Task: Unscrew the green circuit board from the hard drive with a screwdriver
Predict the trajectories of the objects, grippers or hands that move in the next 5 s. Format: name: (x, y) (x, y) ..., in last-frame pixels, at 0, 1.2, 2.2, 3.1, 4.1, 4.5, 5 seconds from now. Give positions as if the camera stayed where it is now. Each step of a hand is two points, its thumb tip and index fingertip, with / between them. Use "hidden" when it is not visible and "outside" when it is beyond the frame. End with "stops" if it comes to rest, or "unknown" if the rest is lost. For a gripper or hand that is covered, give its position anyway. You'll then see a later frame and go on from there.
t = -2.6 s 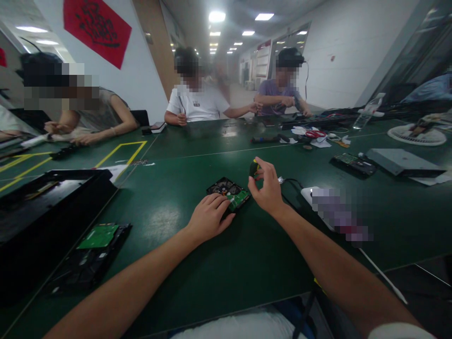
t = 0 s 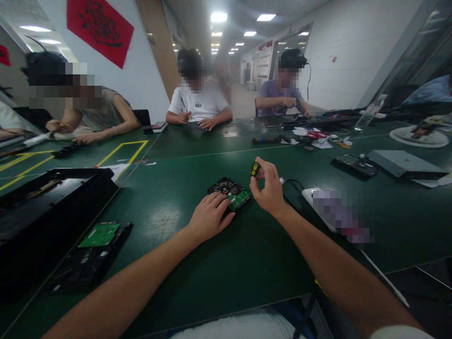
left hand: (233, 213)/(233, 203) (232, 211)/(232, 205) (235, 218)/(236, 202) (237, 220)/(240, 205) stops

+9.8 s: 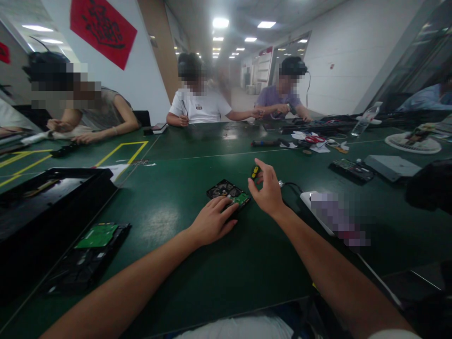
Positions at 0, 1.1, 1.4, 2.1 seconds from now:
yellow and black screwdriver: (254, 174) (253, 173) (252, 174) (239, 188)
left hand: (235, 221)/(239, 205) (233, 217)/(237, 205) (233, 215)/(235, 206) (235, 209)/(232, 188)
right hand: (252, 179)/(256, 159) (252, 179)/(253, 159) (249, 180)/(253, 161) (235, 192)/(244, 179)

